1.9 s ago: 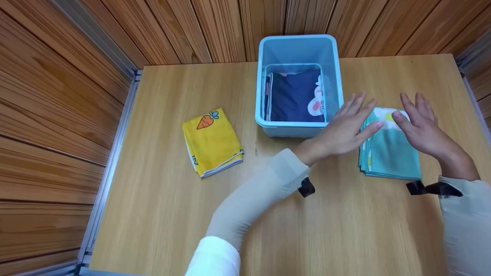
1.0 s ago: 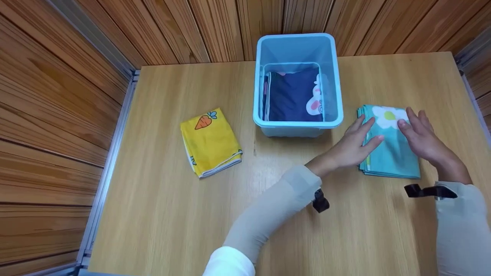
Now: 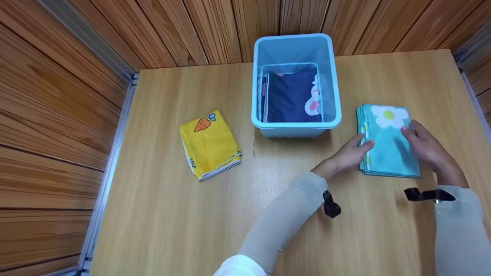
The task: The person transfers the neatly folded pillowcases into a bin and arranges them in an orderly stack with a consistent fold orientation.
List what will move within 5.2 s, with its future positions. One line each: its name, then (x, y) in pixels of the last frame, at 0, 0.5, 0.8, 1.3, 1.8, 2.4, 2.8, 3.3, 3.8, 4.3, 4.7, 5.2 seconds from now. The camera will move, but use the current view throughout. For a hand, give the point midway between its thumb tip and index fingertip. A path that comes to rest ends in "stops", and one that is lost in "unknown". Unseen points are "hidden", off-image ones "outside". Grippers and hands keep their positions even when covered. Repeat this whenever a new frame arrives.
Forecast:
left hand: (371, 137) (370, 137) (372, 137) (374, 140) (380, 139) (378, 137) (377, 140) (381, 145) (379, 146) (379, 145) (382, 141) (385, 137)
right hand: (416, 123) (414, 124) (415, 124) (418, 125) (424, 126) (423, 129) (416, 132) (403, 138) (400, 141) (401, 140) (404, 135) (409, 131)

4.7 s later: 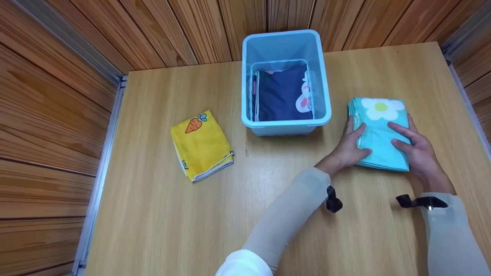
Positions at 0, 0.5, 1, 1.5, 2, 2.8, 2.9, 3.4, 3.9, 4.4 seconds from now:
teal flower-print pillowcase: (379, 134) (382, 131) (384, 128) (387, 124) (390, 119) (394, 112) (394, 111) (398, 105) (399, 99) (400, 96)
left hand: (372, 135) (375, 132) (378, 128) (379, 125) (381, 120) (384, 113) (384, 112) (387, 107) (389, 102) (390, 98)
right hand: (395, 129) (399, 125) (403, 121) (406, 117) (409, 113) (412, 107) (412, 106) (415, 100) (418, 94) (421, 91)

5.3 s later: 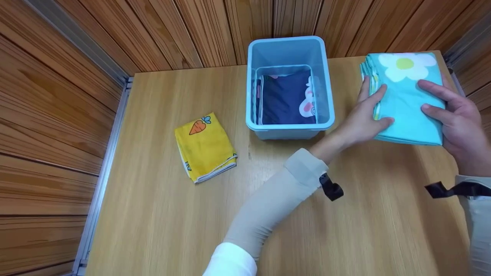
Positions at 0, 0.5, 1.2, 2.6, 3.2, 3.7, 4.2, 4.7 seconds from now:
teal flower-print pillowcase: (404, 98) (397, 98) (384, 95) (359, 95) (350, 94) (343, 95) (336, 95) (330, 93)
left hand: (392, 101) (385, 100) (374, 99) (350, 97) (339, 99) (334, 99) (326, 99) (319, 97)
right hand: (425, 94) (417, 92) (403, 90) (376, 90) (365, 91) (360, 91) (351, 91) (345, 89)

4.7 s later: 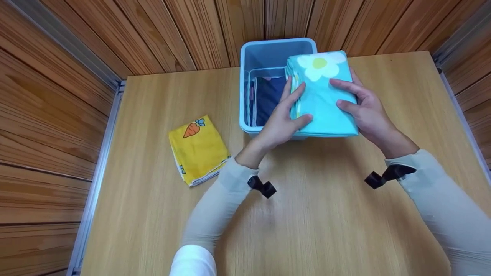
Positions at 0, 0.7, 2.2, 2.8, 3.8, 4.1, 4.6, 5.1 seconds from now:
teal flower-print pillowcase: (321, 94) (308, 93) (289, 91) (287, 86) (286, 79) (286, 79) (281, 104) (281, 104)
left hand: (311, 99) (298, 98) (276, 93) (274, 86) (272, 77) stops
right hand: (337, 91) (323, 90) (302, 88) (301, 82) unknown

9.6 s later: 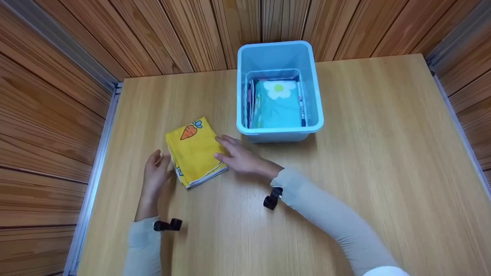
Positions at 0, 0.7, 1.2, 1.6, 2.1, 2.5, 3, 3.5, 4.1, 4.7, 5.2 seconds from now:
left hand: (166, 153) (173, 155) (180, 156) (187, 157) (190, 155) (191, 149) (199, 153) (198, 155) stops

